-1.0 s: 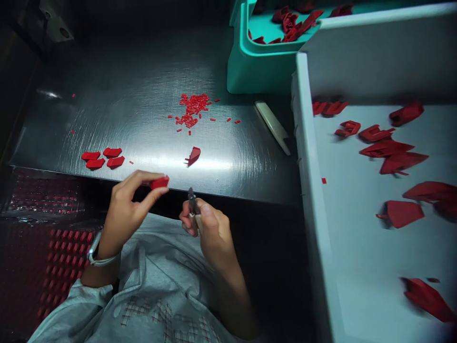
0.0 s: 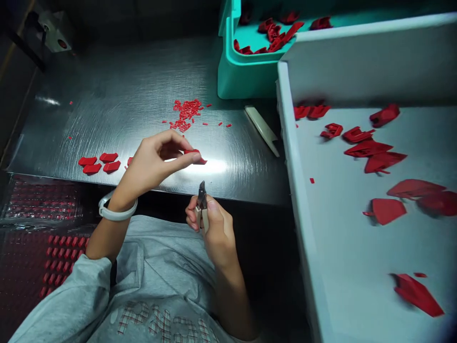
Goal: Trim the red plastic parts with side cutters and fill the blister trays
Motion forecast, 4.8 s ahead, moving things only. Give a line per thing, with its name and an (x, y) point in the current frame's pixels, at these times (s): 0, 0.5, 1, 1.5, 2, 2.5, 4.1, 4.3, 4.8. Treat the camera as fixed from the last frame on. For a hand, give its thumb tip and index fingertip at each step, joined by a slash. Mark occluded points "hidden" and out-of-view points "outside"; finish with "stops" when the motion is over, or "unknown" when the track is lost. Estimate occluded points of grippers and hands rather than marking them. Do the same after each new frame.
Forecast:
side cutters: (202, 204) (206, 213) (197, 215) (196, 217) (196, 215) (193, 207) (244, 231) (244, 235) (215, 222)
red plastic part: (194, 156) (199, 189) (188, 192) (187, 197) (186, 199) (184, 192) hidden hidden (127, 165)
red plastic part: (384, 161) (384, 161) (384, 161) (384, 161) (384, 161) (384, 161) hidden outside (179, 157)
left hand: (209, 158)/(191, 157) (195, 184)/(197, 183) (195, 194)/(190, 188) (194, 199)/(190, 194) (190, 202)/(189, 195) (186, 193)/(181, 188) unknown
right hand: (206, 195)/(188, 211) (209, 204)/(188, 218) (197, 212)/(185, 227) (198, 214)/(186, 235) (197, 214)/(188, 234) (190, 205)/(193, 229) (266, 235)/(226, 240) (262, 235)/(227, 242) (221, 215)/(201, 226)

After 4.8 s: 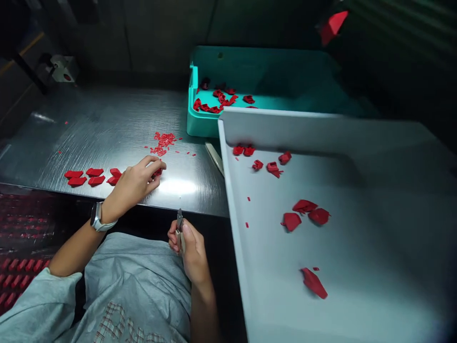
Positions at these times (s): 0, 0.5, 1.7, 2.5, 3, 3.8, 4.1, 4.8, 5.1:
side cutters: (180, 228) (176, 201) (153, 216) (151, 219) (154, 214) (175, 215) (175, 210) (182, 214) (165, 222)
red plastic part: (156, 174) (157, 185) (139, 195) (137, 200) (139, 198) hidden hidden (124, 178) (124, 178)
red plastic part: (158, 176) (158, 176) (158, 176) (158, 176) (158, 176) (162, 175) (168, 178) (157, 197) (155, 198)
left hand: (157, 175)/(166, 171) (162, 195)/(158, 177) (144, 202)/(139, 191) (144, 209)/(137, 199) (144, 203)/(138, 197) (161, 180)/(168, 174) (171, 185)/(170, 184) (162, 203)/(161, 192) (159, 206)/(156, 194)
right hand: (183, 219)/(170, 233) (168, 202)/(166, 199) (157, 211)/(136, 225) (154, 213)/(146, 243) (158, 207)/(147, 232) (178, 205)/(164, 222) (178, 204)/(163, 213) (184, 212)/(163, 215) (168, 219)/(153, 235)

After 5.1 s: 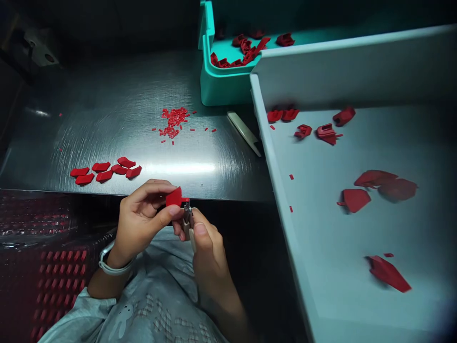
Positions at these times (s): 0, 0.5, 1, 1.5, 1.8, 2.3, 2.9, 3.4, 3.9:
side cutters: (189, 220) (185, 221) (186, 223) (190, 213) (189, 213) (192, 214) (233, 236) (209, 221) (179, 218)
red plastic part: (174, 197) (172, 202) (173, 204) (142, 188) (111, 180) stops
red plastic part: (303, 131) (303, 131) (303, 131) (303, 131) (303, 131) (303, 131) (331, 131) (184, 210) (160, 203)
left hand: (181, 205)/(175, 190) (179, 211)/(177, 196) (178, 213)/(177, 200) (145, 193)/(144, 184) (119, 183)/(117, 169) (249, 187)/(267, 175) (340, 147)/(353, 147) (193, 220)/(194, 205) (158, 213)/(153, 197)
right hand: (193, 217)/(176, 236) (189, 219)/(178, 245) (189, 218)/(184, 245) (193, 203)/(180, 225) (192, 202)/(180, 223) (202, 211)/(185, 229) (252, 231)/(214, 239) (197, 228)/(179, 217) (178, 223)/(161, 216)

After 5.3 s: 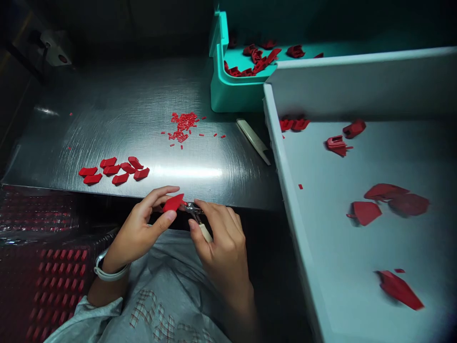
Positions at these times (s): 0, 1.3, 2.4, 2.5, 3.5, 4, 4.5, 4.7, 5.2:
side cutters: (196, 215) (181, 225) (181, 224) (181, 223) (190, 213) (202, 234) (227, 242) (242, 246) (202, 242)
red plastic part: (173, 203) (168, 208) (169, 210) (169, 211) (131, 176) hidden hidden hidden (133, 178)
red plastic part: (286, 125) (286, 125) (286, 125) (286, 125) (286, 125) (295, 134) (311, 152) (321, 164) (184, 219)
left hand: (177, 211)/(180, 190) (176, 215)/(170, 202) (176, 217)/(175, 207) (175, 217)/(175, 207) (132, 181)/(128, 168) (345, 132)/(359, 136) (330, 118)/(344, 117) (373, 177)/(350, 160) (196, 227)/(189, 213)
right hand: (193, 217)/(190, 203) (182, 224)/(177, 250) (181, 221)/(187, 251) (181, 221)/(189, 251) (192, 205)/(179, 224) (212, 225)/(190, 238) (239, 235)/(212, 245) (257, 241)/(218, 244) (204, 240)/(185, 255)

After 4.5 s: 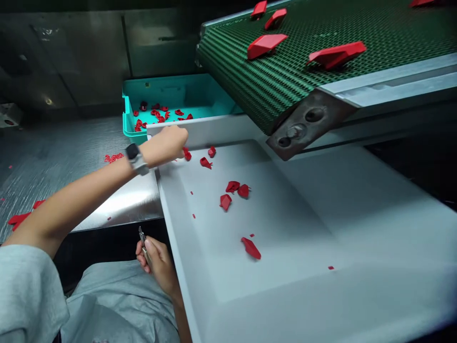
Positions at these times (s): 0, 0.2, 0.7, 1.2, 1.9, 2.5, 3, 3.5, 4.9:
side cutters: (144, 245) (147, 243) (112, 247) (105, 245) (101, 247) (100, 245) (103, 245) (118, 238) hidden
red plastic part: (151, 173) (151, 177) (93, 230) (87, 230) (87, 235) (86, 235) (90, 234) (61, 220) hidden
left hand: (182, 151)/(183, 151) (154, 180)/(158, 173) (88, 229)/(99, 225) (83, 228)/(92, 228) (88, 236)/(88, 228) (89, 236)/(89, 228) (93, 235)/(92, 229) (67, 218)/(62, 217) outside
right hand: (144, 235)/(138, 254) (148, 233)/(138, 249) (108, 242)/(103, 264) (98, 243)/(98, 265) (95, 246)/(93, 267) (93, 247)/(99, 269) (97, 242)/(111, 267) (113, 228)/(116, 252) unknown

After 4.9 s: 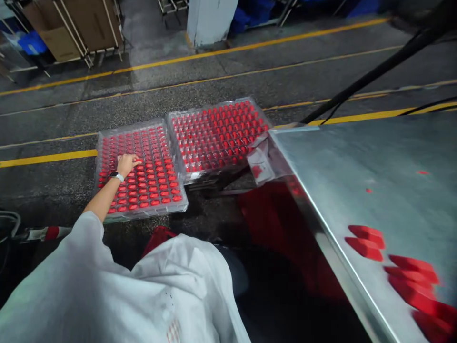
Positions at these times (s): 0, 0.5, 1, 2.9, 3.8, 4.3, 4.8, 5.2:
side cutters: hidden hidden outside (262, 338) hidden hidden (271, 339) outside
red plastic part: (367, 234) (367, 234) (367, 234) (367, 234) (203, 153) (147, 158) hidden hidden
left hand: (142, 162)/(141, 161) (169, 155)/(167, 156) (192, 150)/(195, 145) (172, 150)/(175, 145) (202, 157)/(205, 151) (154, 156)/(151, 154) (165, 149)/(166, 145) (415, 271)/outside

